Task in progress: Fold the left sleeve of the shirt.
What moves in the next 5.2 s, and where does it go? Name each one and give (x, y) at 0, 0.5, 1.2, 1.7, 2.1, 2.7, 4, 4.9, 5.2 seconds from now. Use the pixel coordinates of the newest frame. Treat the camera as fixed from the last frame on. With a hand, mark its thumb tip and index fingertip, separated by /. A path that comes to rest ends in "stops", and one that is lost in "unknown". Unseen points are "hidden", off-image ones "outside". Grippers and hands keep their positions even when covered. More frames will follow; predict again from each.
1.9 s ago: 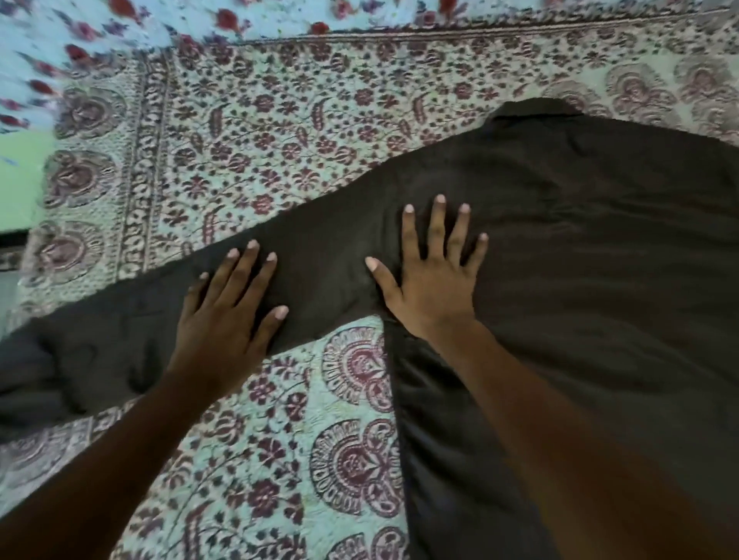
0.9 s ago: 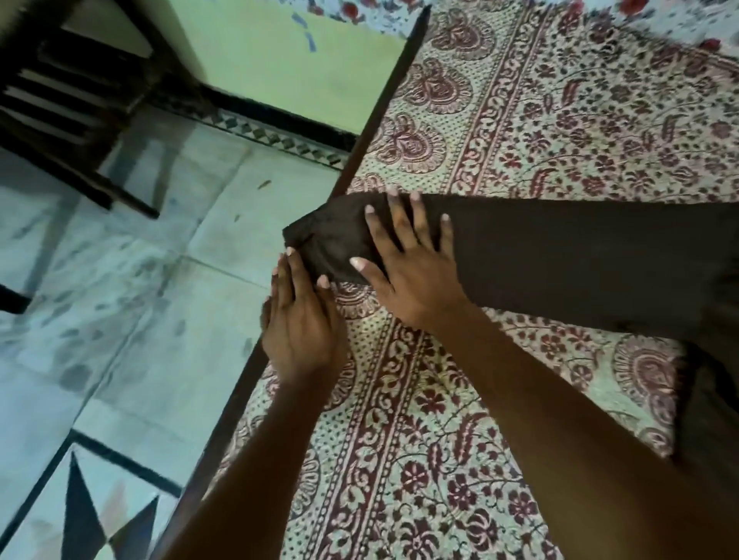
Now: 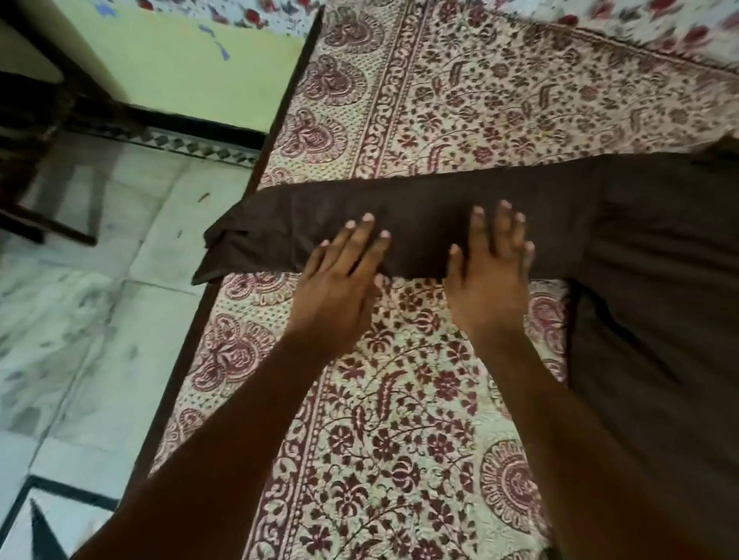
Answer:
dark brown long-sleeved shirt: (681, 335) (681, 335) (681, 335) (681, 335) (681, 335) (702, 376) (714, 414) stops
left hand: (376, 276)/(377, 233) (367, 257)/(330, 223) (577, 397)/(556, 401) (580, 428)/(576, 445) (600, 298)/(600, 271) (592, 209)/(593, 184) (624, 418)/(602, 349) (685, 498)/(657, 426) outside/(651, 509)
right hand: (460, 248)/(482, 215) (544, 301)/(542, 274) (605, 472)/(621, 423) (606, 385)/(609, 341) (635, 336)/(643, 299) (606, 311)/(625, 276) outside outside outside

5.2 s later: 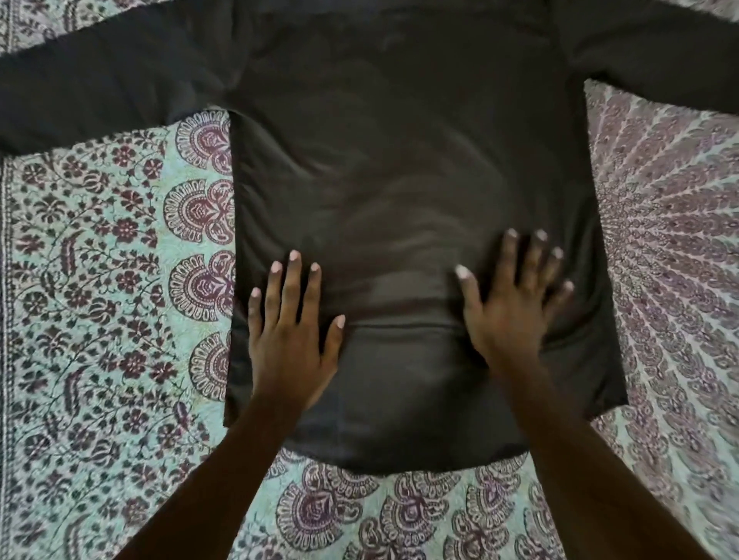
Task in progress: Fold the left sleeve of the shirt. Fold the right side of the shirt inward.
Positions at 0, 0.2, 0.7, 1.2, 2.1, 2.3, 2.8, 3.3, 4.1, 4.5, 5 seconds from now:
dark brown long-sleeved shirt: (410, 185) (410, 185) (410, 185) (410, 185) (410, 185) (410, 185) (410, 185) (410, 185) (410, 185) (345, 120) (350, 133)
left hand: (334, 315)/(307, 268) (336, 360)/(298, 313) (335, 368)/(300, 317) (373, 382)/(337, 330) (357, 438)/(297, 388) (370, 384)/(311, 334) (331, 426)/(268, 382) (293, 488)/(251, 441) outside outside outside
right hand: (464, 270)/(512, 239) (437, 331)/(471, 288) (424, 366)/(471, 320) (487, 355)/(551, 323) (504, 426)/(561, 382) (497, 389)/(554, 342) (517, 391)/(582, 356) (309, 420)/(295, 373) outside outside outside

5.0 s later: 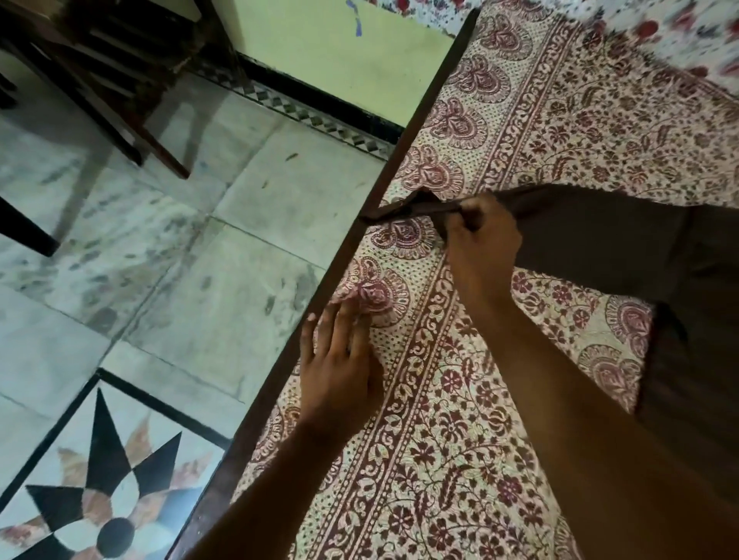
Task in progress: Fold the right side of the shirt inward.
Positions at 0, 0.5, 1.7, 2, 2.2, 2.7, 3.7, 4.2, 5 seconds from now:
dark brown long-sleeved shirt: (699, 352) outside (632, 381) (629, 380) (654, 387) (693, 404) (712, 433) (737, 426) outside
left hand: (372, 348)/(361, 310) (660, 293)/(620, 228) outside outside outside outside outside outside outside
right hand: (458, 214)/(454, 215) outside outside outside outside outside outside outside (704, 507)/(683, 444)

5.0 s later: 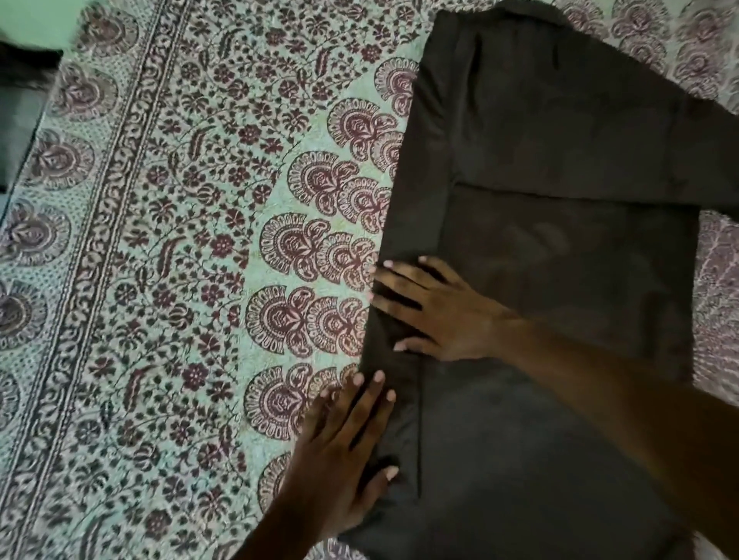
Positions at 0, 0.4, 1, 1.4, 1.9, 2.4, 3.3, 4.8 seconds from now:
left hand: (391, 462)/(383, 393) (374, 535)/(378, 466) (334, 497)/(343, 444) (362, 494)/(357, 432) (386, 377)/(375, 309) (409, 306)/(398, 238) (406, 304)/(395, 237) outside/(385, 497)
right hand: (394, 336)/(378, 285) (387, 408)/(372, 326) (381, 519)/(357, 457) (403, 402)/(397, 359) (398, 331)/(387, 287) (422, 210)/(406, 181) (403, 100)/(425, 67) (405, 476)/(400, 416)

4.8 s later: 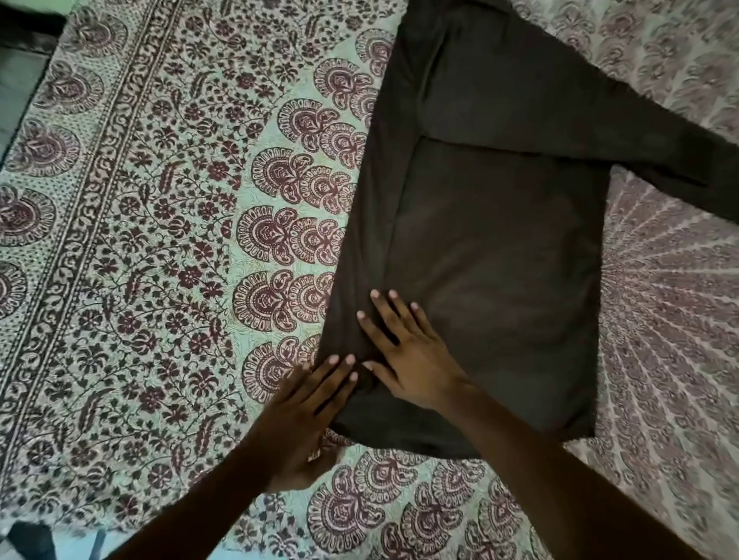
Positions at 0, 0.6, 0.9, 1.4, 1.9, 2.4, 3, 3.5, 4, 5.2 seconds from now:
dark brown long-sleeved shirt: (485, 219) (485, 219) (485, 219) (453, 205) (492, 202) (477, 217) (480, 224) (480, 218) (486, 226) (486, 226)
left hand: (345, 445)/(350, 375) (561, 264)/(550, 234) (631, 204)/(633, 145) (614, 212)/(603, 152) (573, 107)/(580, 113) (433, 204)/(457, 157) (355, 308)/(374, 255) (371, 329)/(370, 266) (370, 343)/(367, 255) (383, 249)/(382, 199)
right hand: (368, 359)/(366, 313) (602, 271)/(598, 258) (683, 236)/(675, 223) (694, 148)/(729, 165) (655, 128)/(662, 113) (478, 220)/(477, 221) (393, 358)/(390, 355) (394, 425)/(389, 378) (402, 289)/(392, 246) (399, 114)/(402, 80)

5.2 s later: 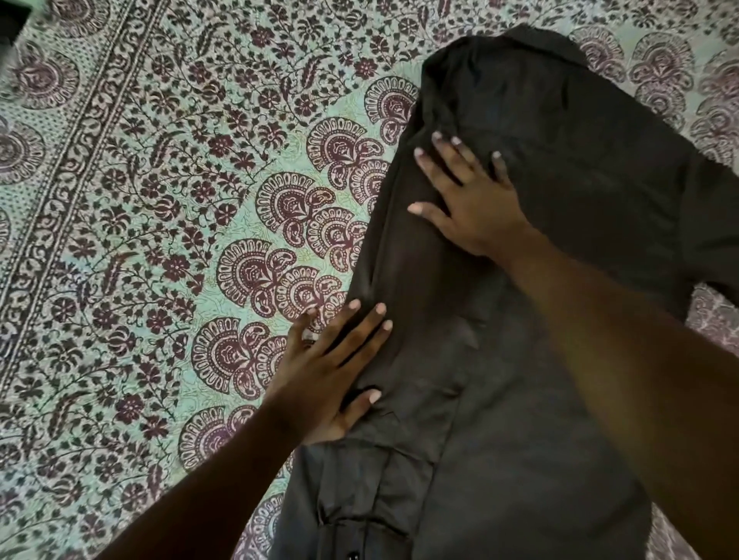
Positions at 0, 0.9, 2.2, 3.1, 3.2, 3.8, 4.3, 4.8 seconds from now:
left hand: (375, 386)/(379, 317) (402, 286)/(405, 223) (400, 285)/(404, 223) (400, 286)/(403, 224) (401, 285)/(404, 223) (400, 286)/(404, 222) (402, 284)/(404, 223) (394, 331)/(407, 278)
right hand: (413, 204)/(422, 153) (424, 195)/(429, 139) (457, 61)/(454, 41) (451, 66)/(445, 13) (449, 36)/(460, 20) (407, 86)/(444, 46) (454, 218)/(481, 174) (436, 331)/(466, 287)

